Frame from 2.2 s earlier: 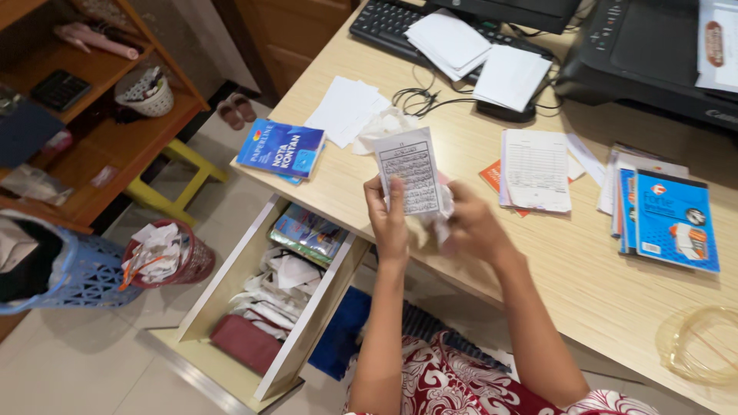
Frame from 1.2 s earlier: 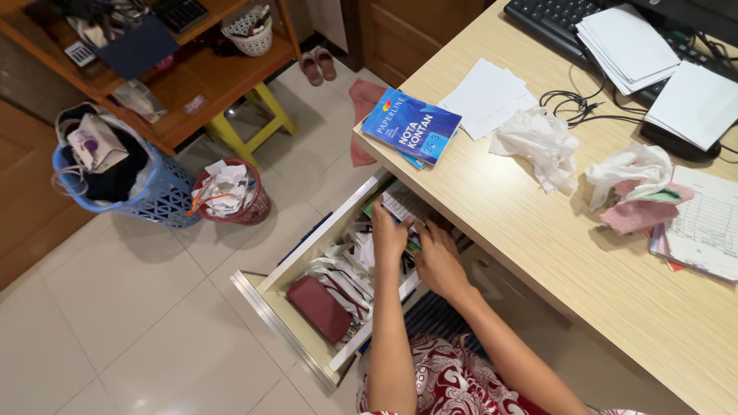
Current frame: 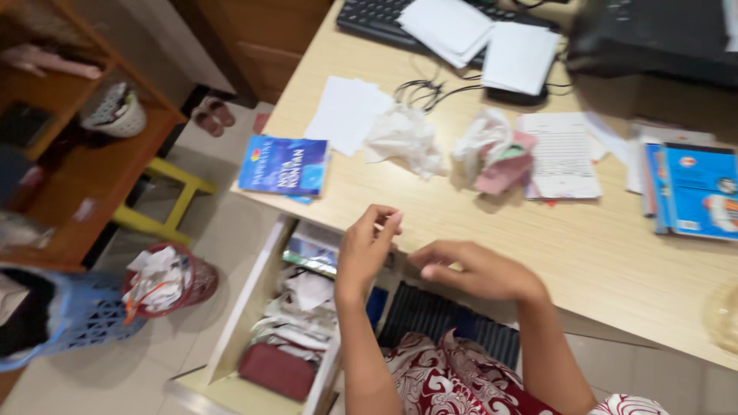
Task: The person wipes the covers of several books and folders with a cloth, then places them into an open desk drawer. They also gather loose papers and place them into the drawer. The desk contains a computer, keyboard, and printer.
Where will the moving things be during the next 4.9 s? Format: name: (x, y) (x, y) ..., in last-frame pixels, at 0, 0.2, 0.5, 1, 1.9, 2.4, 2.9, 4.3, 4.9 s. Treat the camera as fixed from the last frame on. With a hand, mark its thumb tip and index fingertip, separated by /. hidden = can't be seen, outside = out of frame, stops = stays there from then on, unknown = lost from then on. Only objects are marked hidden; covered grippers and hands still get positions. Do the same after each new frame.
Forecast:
pink and green cloth: (505, 164) (505, 164) (505, 164) (505, 164) (501, 153) (608, 93) (469, 183) (454, 220) (469, 201)
crumpled white tissue: (477, 138) (477, 138) (477, 138) (477, 138) (475, 134) (484, 112) stops
white receipt pad: (560, 156) (560, 156) (560, 156) (568, 145) (421, 151) (451, 168) (459, 204) (506, 213) (516, 206)
left hand: (399, 216)/(395, 214) (495, 215)/(486, 202) (563, 211)/(544, 187) (564, 203)/(542, 180) (430, 180)/(421, 153) (439, 192)/(408, 153) (446, 182)/(450, 166) (455, 207)/(435, 180) (453, 219)/(451, 198)
right hand: (427, 273)/(415, 261) (544, 200)/(547, 183) (583, 187)/(610, 168) (590, 176)/(601, 167) (522, 144)/(526, 125) (625, 70)/(653, 52) (490, 187)/(479, 147) (457, 233)/(444, 213) (468, 209)/(467, 186)

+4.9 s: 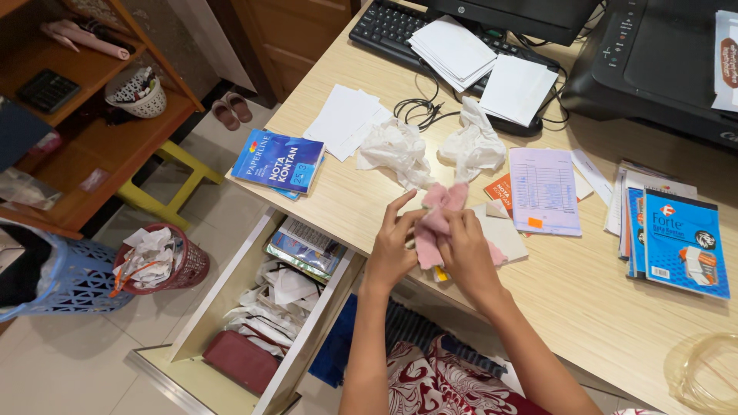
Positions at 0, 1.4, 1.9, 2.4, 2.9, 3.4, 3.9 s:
pink and green cloth: (442, 226) (531, 199) (496, 210) (526, 221) stops
white receipt pad: (487, 239) (468, 252) (461, 252) (393, 231) (327, 209) (279, 149) (275, 165)
left hand: (424, 241)/(424, 220) (410, 256)/(420, 254) (407, 258)/(419, 254) (352, 230)/(331, 232) (287, 206)/(276, 205) (260, 195)/(236, 180) (269, 197)/(244, 183)
right hand: (440, 234)/(441, 211) (517, 198)/(533, 192) (510, 232)/(495, 208) (428, 263)/(427, 227) (363, 226)/(361, 222) (305, 178)/(316, 164) (311, 177)/(320, 164)

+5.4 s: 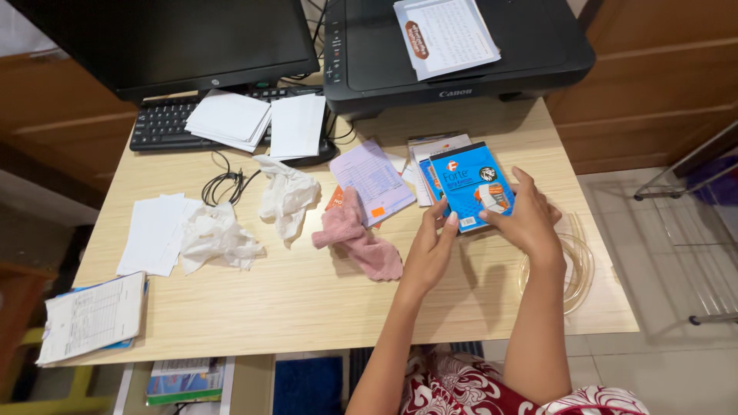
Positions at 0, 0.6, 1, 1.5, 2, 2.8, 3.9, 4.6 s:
pink and green cloth: (356, 237) (356, 237) (356, 237) (333, 249) (230, 262) (300, 262) (296, 303) (340, 245)
blue Forte notepad: (473, 187) (447, 168) (285, 274) (238, 308) (251, 330) (262, 301) (213, 312) (141, 337)
left hand: (456, 219)/(446, 199) (399, 224)/(405, 210) (234, 294)/(242, 237) (177, 339)/(193, 272) (200, 330)/(228, 275) (215, 308)/(234, 282) (163, 334)/(173, 310) (114, 359)/(108, 351)
right hand: (479, 218)/(516, 171) (482, 182)/(487, 158) (333, 261)/(325, 235) (329, 248)/(317, 220) (220, 288)/(214, 271) (282, 253)/(265, 253) (272, 294)/(262, 285) (161, 350)/(166, 304)

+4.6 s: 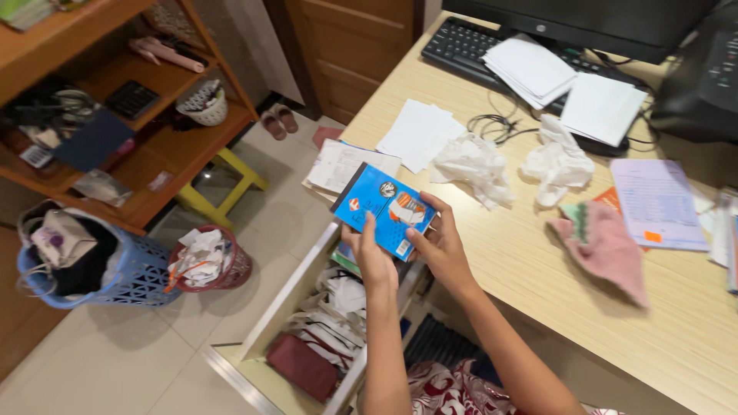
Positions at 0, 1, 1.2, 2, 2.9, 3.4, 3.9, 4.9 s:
pink and green cloth: (600, 246) (600, 246) (600, 246) (600, 246) (600, 246) (600, 246) (600, 246) (670, 249)
blue Forte notepad: (384, 210) (350, 171) stops
stack of Arabic text cards: outside outside outside outside outside outside (543, 172) (508, 176)
left hand: (366, 214)/(351, 203) (385, 205)/(363, 191) (434, 202)/(413, 185) outside outside (724, 174)/(715, 138) (510, 185)/(495, 164) (526, 204)/(528, 195)
right hand: (409, 232)/(424, 196) (388, 209)/(386, 198) (431, 231)/(426, 215) outside outside outside (570, 195)/(591, 173) (718, 218)/(721, 222)

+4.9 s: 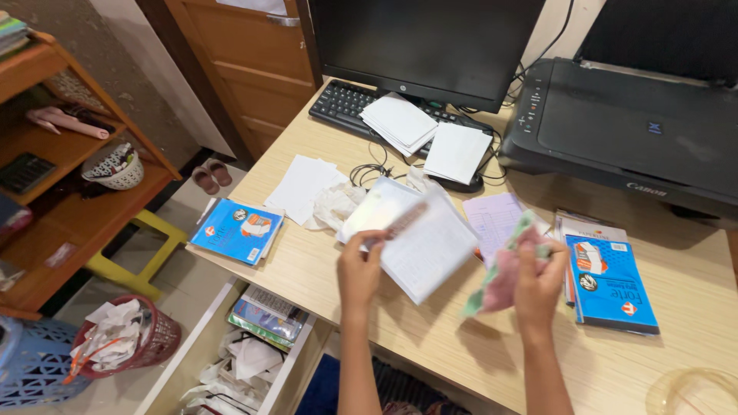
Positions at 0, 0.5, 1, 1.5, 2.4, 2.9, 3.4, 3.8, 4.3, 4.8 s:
pink and green cloth: (507, 271) (443, 267) (539, 258) (529, 284) stops
Arabic text card with brown header: (424, 242) (482, 284) (464, 281) (460, 270) (276, 321) (288, 299) (280, 304) (271, 303) (259, 305) (259, 305)
left hand: (382, 244)/(384, 235) (427, 268)/(425, 247) (421, 260)/(419, 249) (398, 250)/(399, 248) (204, 338)/(194, 325) (233, 300)/(224, 295) (238, 309)/(227, 296) (222, 296)/(215, 293) (268, 257)/(263, 256) (369, 248)/(356, 235)
right hand: (527, 241)/(535, 244) (435, 288)/(445, 247) (528, 274)/(544, 244) (464, 277)/(432, 255) (281, 324)/(282, 329) (282, 329)/(305, 315) (265, 340)/(282, 303) (258, 346)/(268, 302) (347, 255)/(345, 235) (386, 265)/(391, 242)

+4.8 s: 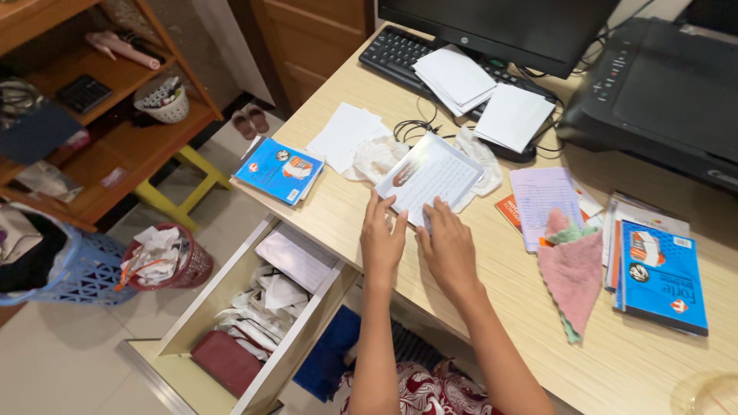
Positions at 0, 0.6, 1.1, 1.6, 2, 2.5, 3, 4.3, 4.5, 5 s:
pink and green cloth: (571, 271) (571, 271) (555, 271) (545, 244) (471, 228) (548, 227) (467, 235) (531, 221) (549, 223) (557, 239)
Arabic text card with brown header: hidden hidden (468, 180) (497, 248) (524, 247) (503, 248) (506, 240) (503, 251) (501, 251) (307, 278)
left hand: (405, 213)/(393, 198) (417, 208)/(401, 201) (438, 207)/(426, 182) (476, 246)/(474, 216) (463, 243)/(467, 216) (464, 246)/(467, 217) (455, 225)/(452, 206) (492, 288)/(496, 283) (472, 272)/(471, 268) (269, 245)/(261, 241)
right hand: (420, 231)/(429, 209) (490, 224)/(501, 202) (568, 254)/(582, 223) (566, 232)/(592, 207) (478, 257)/(480, 224) (542, 254)/(560, 224) (485, 278)/(477, 246) (548, 248)/(536, 217) (558, 240)/(561, 212) (334, 271)/(334, 242)

